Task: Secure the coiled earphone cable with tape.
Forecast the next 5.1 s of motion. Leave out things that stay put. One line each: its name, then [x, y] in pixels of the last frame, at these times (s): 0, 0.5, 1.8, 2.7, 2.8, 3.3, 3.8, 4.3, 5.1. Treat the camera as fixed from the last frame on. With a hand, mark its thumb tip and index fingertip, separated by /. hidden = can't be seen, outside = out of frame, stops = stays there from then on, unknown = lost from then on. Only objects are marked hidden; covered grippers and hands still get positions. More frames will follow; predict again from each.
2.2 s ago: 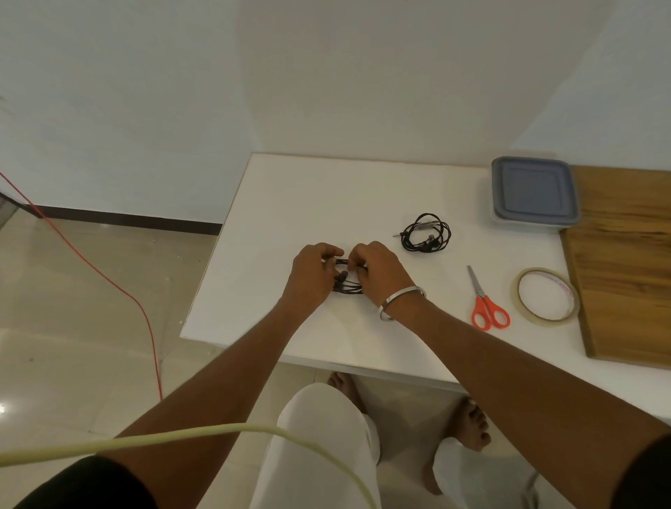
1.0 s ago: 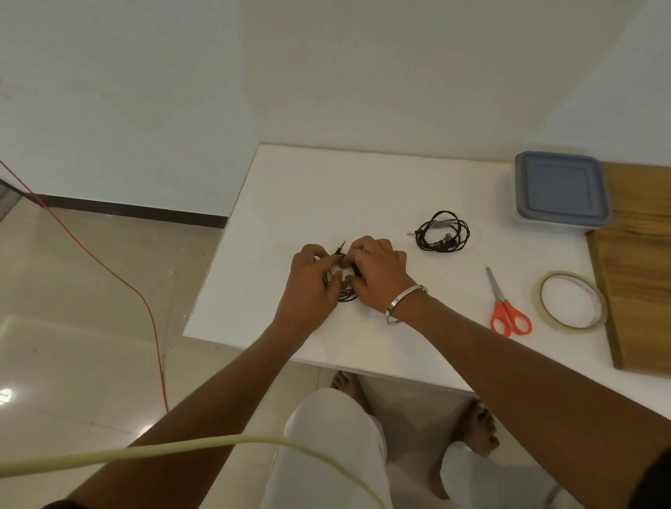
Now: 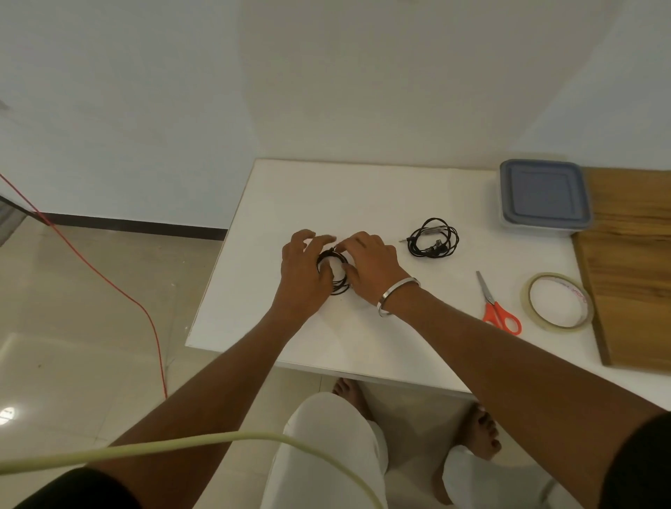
roll of clear tape: [557, 301] [557, 301] [564, 297] [546, 299] [544, 297] [517, 299] [494, 294] [475, 298] [468, 311]
left hand: [321, 260]/[329, 234] [393, 256]/[392, 216] [524, 303]/[529, 304] [531, 302]/[517, 276] [524, 295]/[512, 273] [484, 273]/[488, 272] [459, 270]/[461, 273] [438, 277]/[443, 280] [419, 277]/[440, 277]
right hand: [350, 262]/[342, 245] [456, 266]/[448, 235] [565, 321]/[562, 314] [540, 306]/[548, 306] [537, 305]/[545, 305] [514, 305]/[517, 303] [496, 299]/[493, 306] [483, 305]/[479, 309] [481, 322]/[478, 331]

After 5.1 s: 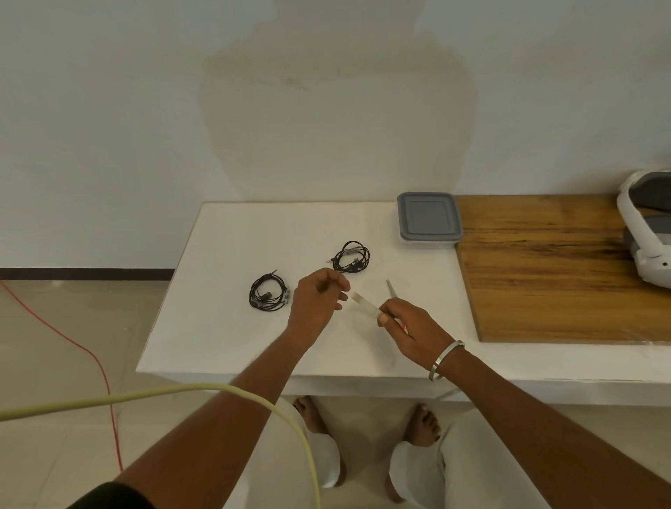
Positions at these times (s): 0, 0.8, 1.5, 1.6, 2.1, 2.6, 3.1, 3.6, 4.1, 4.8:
roll of clear tape: [371, 309] [377, 319] [372, 318] [373, 319] [376, 320] [374, 317] [368, 322] [369, 322] [364, 320] [361, 321]
left hand: [334, 286]/[347, 284] [338, 294]/[341, 285] [333, 301]/[354, 300] [334, 303]/[354, 301] [330, 309]/[353, 316] [358, 306]/[360, 296] [321, 296]/[327, 286] [357, 312]/[354, 314] [349, 300]/[350, 300] [348, 298]/[351, 287]
right hand: [380, 315]/[380, 323] [383, 323]/[382, 329] [385, 321]/[382, 328] [386, 318]/[383, 325] [391, 319]/[387, 325] [384, 322]/[382, 330] [377, 330]/[375, 335] [378, 331]/[376, 336] [374, 331]/[372, 337] [368, 333]/[365, 336]

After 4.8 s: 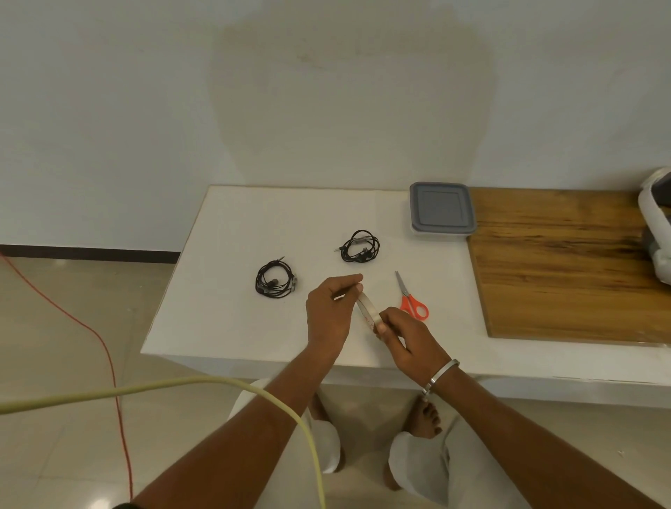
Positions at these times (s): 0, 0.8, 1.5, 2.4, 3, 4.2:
roll of clear tape: [370, 312] [370, 314] [372, 315] [381, 317] [373, 323] [363, 334]
left hand: [357, 287]/[361, 277] [369, 291]/[358, 262] [360, 293]/[367, 264] [377, 293]/[377, 266] [374, 295]/[378, 267] [372, 308]/[379, 269]
right hand: [377, 324]/[373, 327] [376, 337]/[374, 337] [431, 317]/[443, 307] [406, 310]/[424, 310] [413, 331]/[427, 334] [404, 312]/[418, 308]

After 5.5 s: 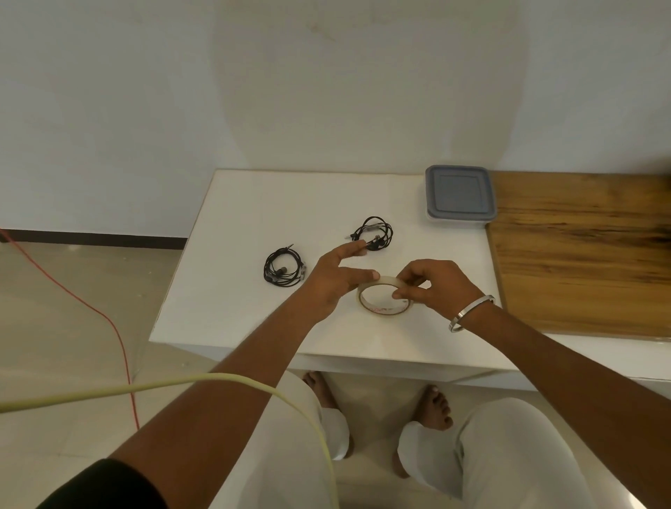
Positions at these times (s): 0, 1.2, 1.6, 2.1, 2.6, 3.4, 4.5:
roll of clear tape: [385, 296] [394, 313] [416, 313] [420, 287] [403, 278] [415, 276] [449, 266]
left hand: [377, 278]/[367, 246] [379, 290]/[376, 258] [386, 290]/[385, 251] [382, 275]/[382, 250] [375, 268]/[362, 245] [391, 264]/[378, 248] [362, 279]/[363, 253]
right hand: [392, 294]/[396, 285] [401, 294]/[396, 291] [393, 304]/[384, 309] [399, 284]/[373, 309] [423, 268]/[408, 268] [425, 265]/[418, 267] [465, 252]/[462, 248]

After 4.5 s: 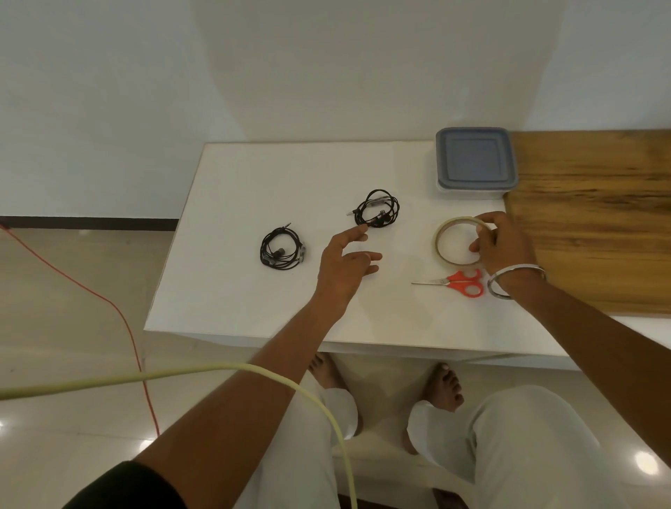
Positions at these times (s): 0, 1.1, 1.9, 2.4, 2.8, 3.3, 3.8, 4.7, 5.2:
black coiled earphones: [282, 249] [282, 249] [282, 249] [291, 254] [288, 257] [293, 264] [302, 273] [300, 284] [304, 286]
roll of clear tape: [462, 241] [424, 241] stops
left hand: [366, 260]/[366, 230] [339, 246]/[351, 221] [262, 241]/[261, 229] [280, 240]/[270, 242] [278, 241]/[276, 237] [292, 252]/[296, 241] [303, 261]/[305, 246] [307, 270]/[307, 254] [310, 271]/[311, 254]
right hand: [481, 226]/[477, 221] [350, 233]/[346, 236] [351, 246]/[349, 250] [347, 248]/[342, 248] [344, 248]/[336, 247] [344, 238]/[333, 236] [341, 246]/[324, 247] [328, 264]/[319, 270] [340, 276]/[323, 274]

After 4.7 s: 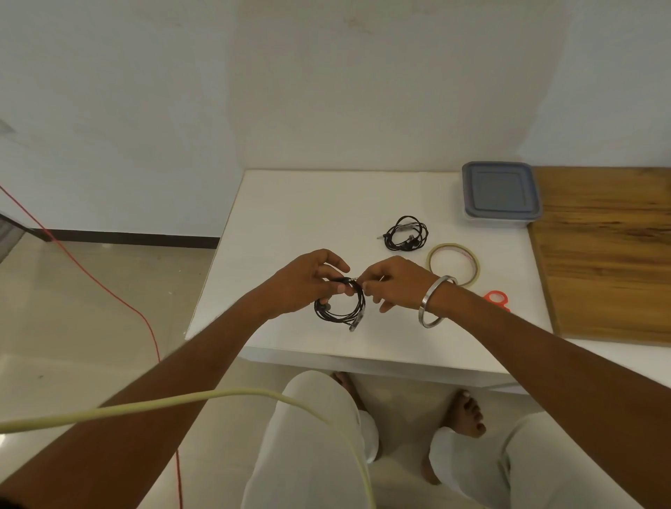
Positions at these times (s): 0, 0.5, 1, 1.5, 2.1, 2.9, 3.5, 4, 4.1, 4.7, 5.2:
black coiled earphones: [340, 301] [343, 303] [348, 304] [352, 304] [363, 304] [360, 307] [362, 305] [366, 306] [364, 305] [341, 287] [317, 278]
left hand: [346, 288]/[345, 273] [348, 289]/[349, 274] [352, 289]/[353, 274] [355, 289]/[353, 275] [361, 292]/[358, 281] [359, 296]/[358, 280] [358, 294]/[360, 289] [358, 295]/[359, 291] [354, 294]/[356, 290] [328, 282]/[331, 280] [302, 272]/[301, 270]
right hand: [364, 283]/[356, 289] [375, 295]/[359, 292] [364, 298]/[361, 293] [361, 298]/[365, 294] [375, 289]/[372, 287] [374, 299]/[370, 302] [364, 290]/[364, 295] [371, 277]/[362, 290] [368, 277]/[361, 287] [346, 249]/[340, 271] [327, 272]/[329, 257]

